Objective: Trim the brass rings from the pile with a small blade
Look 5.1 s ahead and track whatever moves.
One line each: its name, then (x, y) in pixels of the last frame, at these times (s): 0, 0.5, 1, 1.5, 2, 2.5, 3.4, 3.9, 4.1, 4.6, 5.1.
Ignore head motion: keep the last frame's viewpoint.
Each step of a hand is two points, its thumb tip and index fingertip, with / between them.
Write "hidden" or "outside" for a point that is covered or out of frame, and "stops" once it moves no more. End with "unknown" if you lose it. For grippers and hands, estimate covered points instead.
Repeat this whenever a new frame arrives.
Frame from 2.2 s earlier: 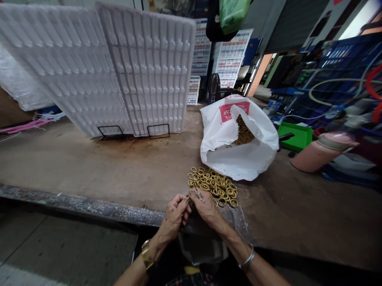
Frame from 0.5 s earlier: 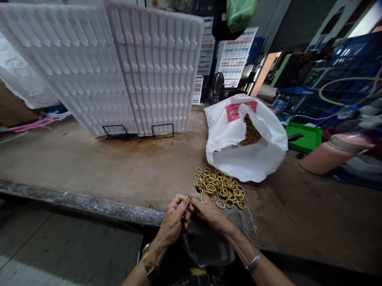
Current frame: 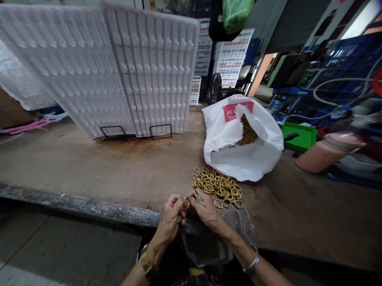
small blade with pale handle: (198, 197) (199, 198) (204, 198) (204, 199) (197, 209) (196, 203) (196, 197) (199, 198) (208, 198) (207, 196) (210, 200)
small bunch of brass rings: (183, 209) (189, 208) (190, 216) (190, 215) (191, 211) (185, 222) (178, 224) (178, 223) hidden hidden hidden
left hand: (184, 197)/(183, 203) (189, 201)/(187, 205) (193, 202)/(193, 208) (193, 204)/(193, 211) (191, 203)/(191, 210) (188, 208)/(188, 215) (180, 204)/(184, 210) (183, 203)/(182, 211) (191, 202)/(190, 199) (203, 203)/(200, 206) (204, 203)/(203, 210)
right hand: (189, 197)/(189, 202) (192, 196)/(195, 206) (196, 198)/(197, 205) (197, 198)/(197, 207) (199, 212)/(195, 213) (205, 210)/(199, 206) (205, 200)/(199, 196) (207, 202)/(201, 198) (202, 197)/(201, 202) (202, 199)/(203, 203) (203, 200)/(204, 205)

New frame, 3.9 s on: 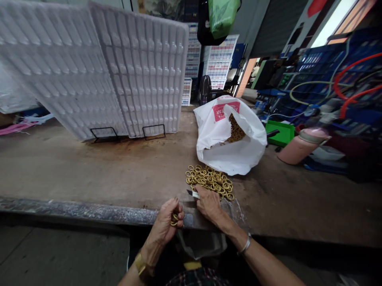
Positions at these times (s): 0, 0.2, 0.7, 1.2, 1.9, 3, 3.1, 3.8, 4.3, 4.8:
small blade with pale handle: (194, 194) (202, 193) (201, 191) (204, 194) (207, 196) (195, 206) (195, 206) (201, 200) (200, 199) (214, 193)
small bunch of brass rings: (174, 218) hidden hidden hidden (193, 212) (188, 213) (188, 213) (187, 217) (180, 218) (182, 215)
left hand: (179, 199)/(177, 207) (187, 197)/(185, 195) (197, 197)/(195, 201) (199, 197)/(197, 204) (196, 199)/(197, 208) (189, 199)/(190, 206) (189, 199)/(190, 207) (189, 200)/(190, 210) (186, 201)/(184, 203) (189, 202)/(186, 199)
right hand: (201, 197)/(196, 193) (197, 193)/(196, 197) (196, 194)/(197, 198) (197, 195)/(199, 200) (199, 196)/(200, 204) (201, 212)/(194, 209) (201, 212)/(194, 209) (209, 207)/(202, 201) (207, 203)/(202, 199) (207, 190)/(205, 193)

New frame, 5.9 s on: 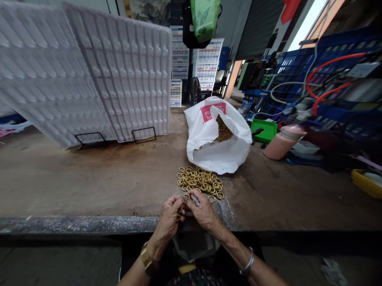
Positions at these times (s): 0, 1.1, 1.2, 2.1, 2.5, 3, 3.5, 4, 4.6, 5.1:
small blade with pale handle: (195, 199) (187, 204) (187, 204) (197, 193) (195, 197) (195, 196) (196, 195) stops
left hand: (184, 197)/(183, 201) (184, 198)/(182, 202) (184, 198)/(182, 201) (184, 197)/(182, 194) (186, 198)/(186, 199) (185, 199)/(183, 200) (190, 205)/(187, 209) (194, 215)/(197, 213) (190, 204)/(188, 200) (188, 203)/(186, 201)
right hand: (186, 197)/(185, 198) (190, 205)/(182, 192) (190, 205)/(182, 192) (191, 192)/(189, 194) (189, 195)/(186, 196) (191, 195)/(187, 196) (191, 194)/(188, 193) (189, 193)/(186, 192) (189, 196)/(187, 198) (190, 198)/(190, 199)

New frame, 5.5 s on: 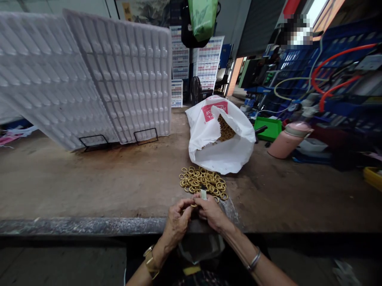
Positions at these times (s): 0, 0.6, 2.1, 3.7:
small blade with pale handle: (204, 193) (199, 197) (199, 199) (193, 210)
small bunch of brass rings: hidden hidden (182, 218) (175, 242)
brass ring: (193, 205) hidden (188, 204) (183, 225)
left hand: (193, 206)/(196, 204) (194, 203)/(193, 208) (186, 203)/(185, 209) (179, 228)/(180, 233)
right hand: (194, 199)/(194, 200) (191, 198)/(193, 205) (192, 198)/(193, 206) (200, 211)/(194, 208)

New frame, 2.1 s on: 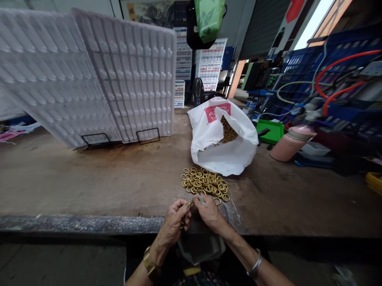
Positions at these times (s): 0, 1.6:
small blade with pale handle: (201, 199) (195, 210)
small bunch of brass rings: (184, 218) (177, 242)
brass ring: (190, 204) (186, 225)
left hand: (189, 204)/(188, 209) (182, 228)/(183, 233)
right hand: (194, 198)/(195, 206) (202, 212)/(196, 209)

